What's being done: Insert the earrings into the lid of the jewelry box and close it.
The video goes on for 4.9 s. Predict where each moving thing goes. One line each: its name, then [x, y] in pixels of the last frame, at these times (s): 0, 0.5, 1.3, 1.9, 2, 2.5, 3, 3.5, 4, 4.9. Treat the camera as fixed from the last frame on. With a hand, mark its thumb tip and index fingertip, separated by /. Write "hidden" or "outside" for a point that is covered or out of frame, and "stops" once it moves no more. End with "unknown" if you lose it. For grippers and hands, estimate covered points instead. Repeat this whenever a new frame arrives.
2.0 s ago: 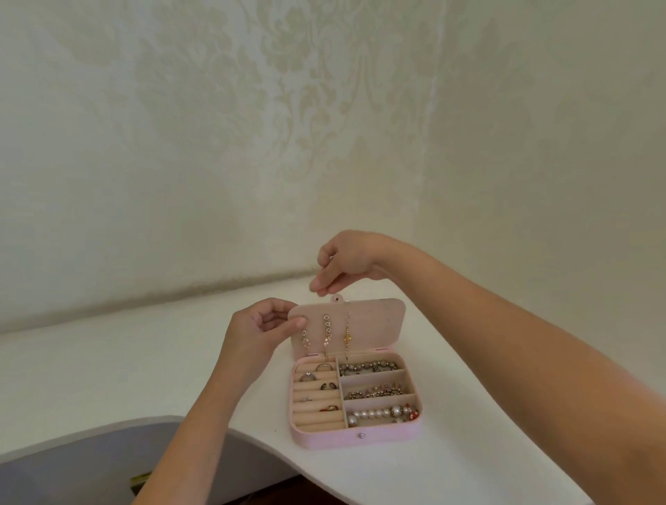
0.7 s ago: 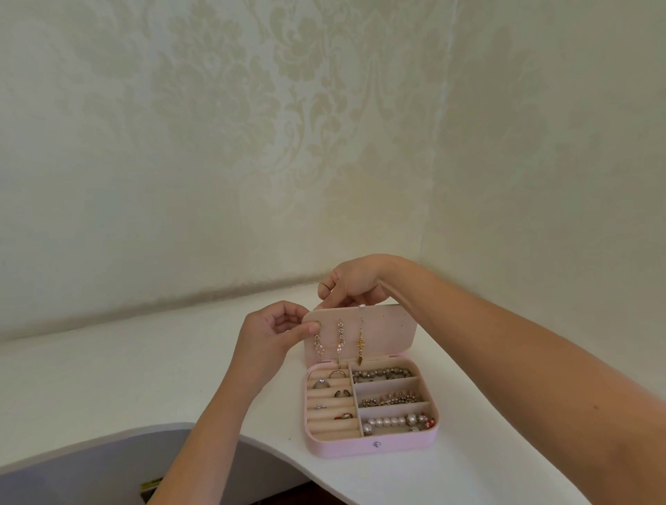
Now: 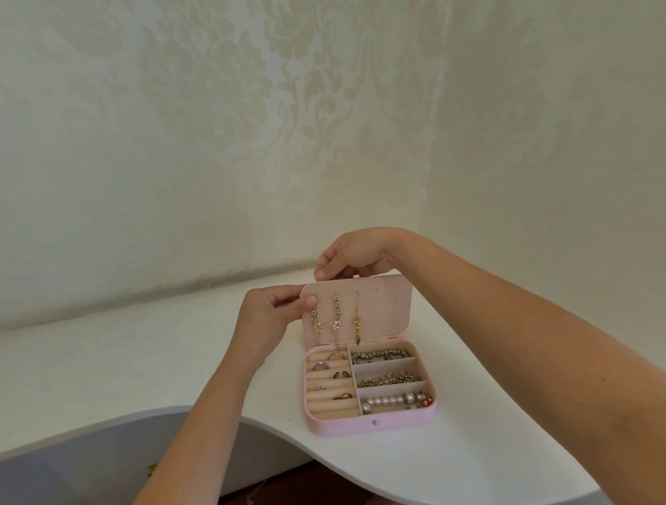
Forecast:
pink jewelry box: [365, 359] [364, 357] [364, 358] [364, 358] [364, 359] [367, 361] [370, 360] [368, 357] [367, 354] [367, 318]
green tassel earring: hidden [450, 288] [450, 288] [450, 288] [450, 288] [450, 288] [450, 288] [450, 288] [450, 288] [429, 283]
green tassel earring: hidden [447, 290] [447, 290] [447, 290] [447, 290] [447, 290] [447, 290] [447, 290] [443, 327] [450, 329]
left hand: [314, 300]/[318, 287] [314, 295]/[316, 285] [312, 294]/[316, 292] [311, 296]/[315, 295] [312, 297]/[315, 294] [310, 300]/[313, 297] [353, 281]/[352, 271] [358, 281]/[359, 274] [355, 279]/[354, 270] [361, 255]/[365, 240]
right hand: [316, 279]/[317, 279] [352, 255]/[350, 269] [352, 293]/[354, 280] [349, 288]/[349, 278] [348, 287]/[351, 278] [344, 284]/[345, 278] [400, 263]/[396, 270] [442, 293]/[438, 277] [452, 324]/[426, 322] [416, 306]/[417, 304]

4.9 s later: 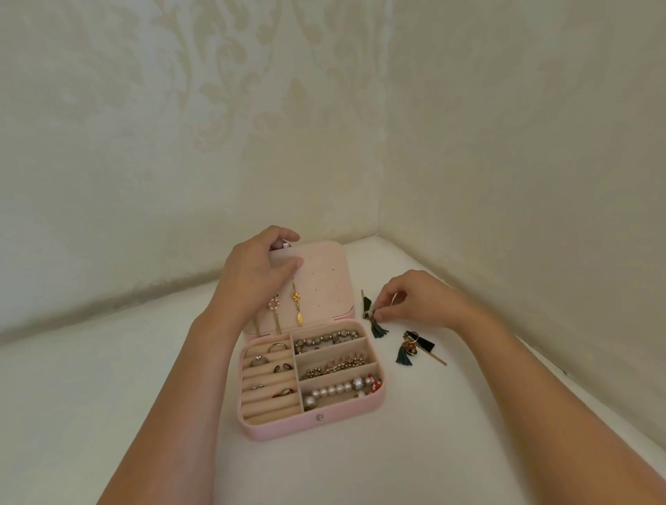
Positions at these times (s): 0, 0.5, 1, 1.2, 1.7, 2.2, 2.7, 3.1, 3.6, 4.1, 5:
green tassel earring: [373, 317] [317, 287] [269, 283] [264, 284] [274, 287] [278, 281] [278, 283] [277, 282] [288, 290] [301, 289] [305, 287]
left hand: [297, 260]/[302, 238] [285, 261]/[297, 259] [304, 266]/[310, 254] [318, 269]/[311, 253] [310, 256]/[310, 252] [307, 251]/[311, 248] [312, 254]/[315, 249] [312, 256]/[314, 253] [312, 262]/[309, 260] [316, 270]/[307, 271] [320, 266]/[290, 232]
right hand: [372, 317]/[374, 315] [375, 248]/[373, 243] [308, 263]/[317, 260] [305, 258]/[306, 258] [308, 246]/[311, 257] [305, 237]/[314, 258] [313, 249]/[313, 256] [316, 254]/[315, 258] [326, 240]/[326, 244] [321, 244]/[321, 247] [322, 246]/[322, 248]

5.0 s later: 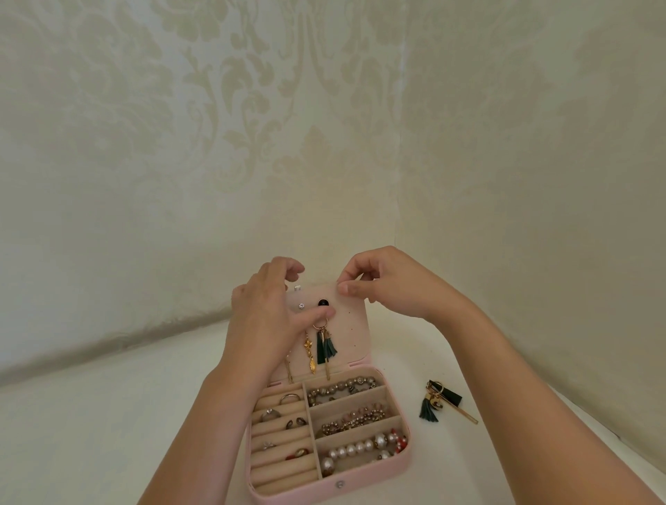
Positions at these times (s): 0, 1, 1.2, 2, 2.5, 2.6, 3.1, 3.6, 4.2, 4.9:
green tassel earring: [325, 337] [329, 349] stops
left hand: [336, 308]/[305, 272] [344, 329]/[313, 311] [347, 333]/[315, 310] [343, 329]/[322, 300] [343, 331]/[320, 300] [342, 332]/[320, 306] [343, 332]/[322, 305] [351, 326]/[339, 311] [350, 316]/[334, 309] [345, 306]/[331, 296]
right hand: [338, 287]/[338, 289] [341, 308]/[331, 311] [339, 312]/[331, 315] [337, 312]/[332, 315] [336, 311]/[332, 318] [335, 313]/[331, 322] [334, 320]/[318, 331] [335, 313]/[342, 319] [336, 310]/[335, 313] [341, 302]/[343, 315]

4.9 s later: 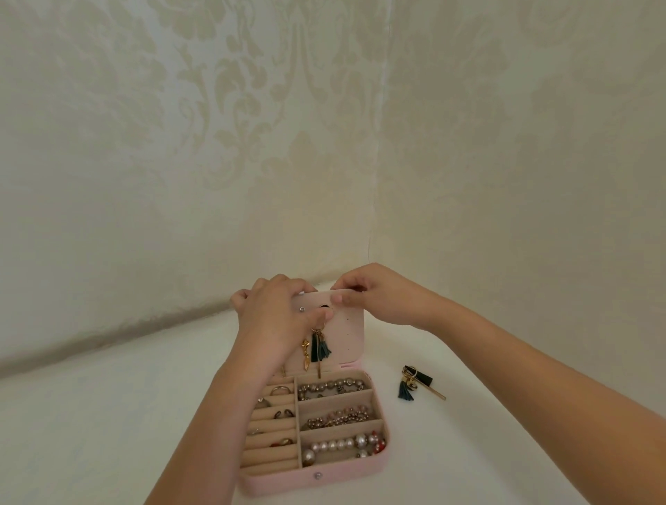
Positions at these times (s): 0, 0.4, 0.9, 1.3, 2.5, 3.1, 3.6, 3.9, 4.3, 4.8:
green tassel earring: [415, 382] [415, 382] [407, 382] [403, 383] [345, 324] [342, 319] [339, 319] [341, 321] [335, 323] [334, 325]
left hand: [335, 301]/[321, 292] [332, 298]/[325, 294] [329, 296]/[319, 275] [340, 299]/[323, 280] [350, 298]/[345, 295] [340, 291]/[344, 295] [343, 288]/[340, 294] [344, 290]/[341, 290] [340, 293]/[339, 290] [335, 292]/[339, 291]
right hand: [331, 297]/[332, 309] [415, 355]/[404, 349] [407, 391]/[410, 383] [406, 383]/[404, 382] [339, 292]/[344, 297] [332, 274]/[344, 289] [335, 282]/[338, 287] [335, 283]/[337, 289] [338, 288]/[338, 291] [358, 279]/[360, 283]

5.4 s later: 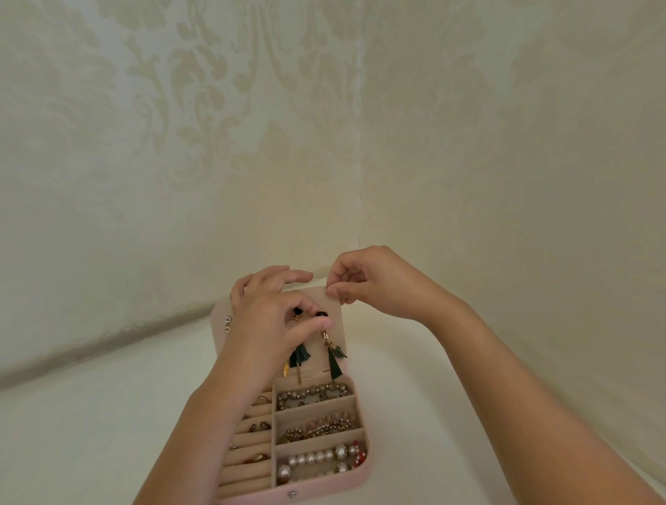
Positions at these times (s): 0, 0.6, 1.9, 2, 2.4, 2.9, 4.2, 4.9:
green tassel earring: [331, 347] [331, 346] [333, 359] [335, 358] [335, 360] [336, 361] [333, 364] [334, 366]
left hand: [340, 323]/[325, 325] [336, 315]/[325, 317] [338, 359]/[320, 317] [337, 359]/[320, 317] [334, 357]/[320, 316] [336, 356]/[319, 315] [332, 352]/[318, 316] [331, 355]/[318, 323]
right hand: [330, 290]/[329, 290] [339, 299]/[341, 300] [327, 328]/[321, 326] [325, 328]/[318, 328] [324, 327]/[316, 325] [322, 329]/[315, 327] [320, 332]/[314, 330] [318, 332]/[311, 339]

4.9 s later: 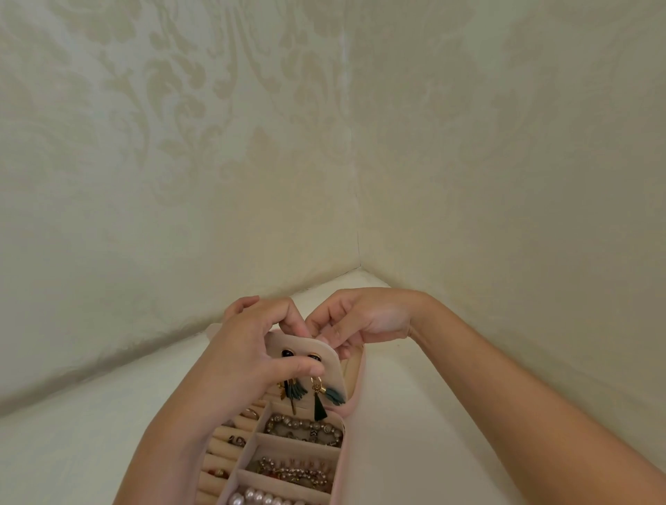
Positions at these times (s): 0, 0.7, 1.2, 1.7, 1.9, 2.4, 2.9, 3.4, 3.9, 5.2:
pink jewelry box: [277, 420] [273, 428] [271, 425] [266, 427] [270, 421] [269, 419] [265, 420] [265, 425] [273, 405] [267, 409]
green tassel earring: [322, 389] [313, 389] [287, 397] stops
left hand: [325, 371]/[309, 338] [325, 354]/[309, 323] [244, 288]/[243, 282] [219, 321]/[247, 331] [220, 318]/[243, 335] [227, 311]/[230, 326] [234, 314]/[238, 295] [245, 306]/[257, 304] [235, 298]/[242, 311] [238, 314]/[241, 302]
right hand: [312, 346]/[304, 355] [321, 302]/[311, 333] [330, 337]/[332, 330] [331, 312]/[338, 315] [310, 326]/[325, 337] [296, 287]/[307, 290] [262, 281]/[275, 292] [307, 321]/[300, 319] [314, 350]/[327, 346] outside/[314, 443]

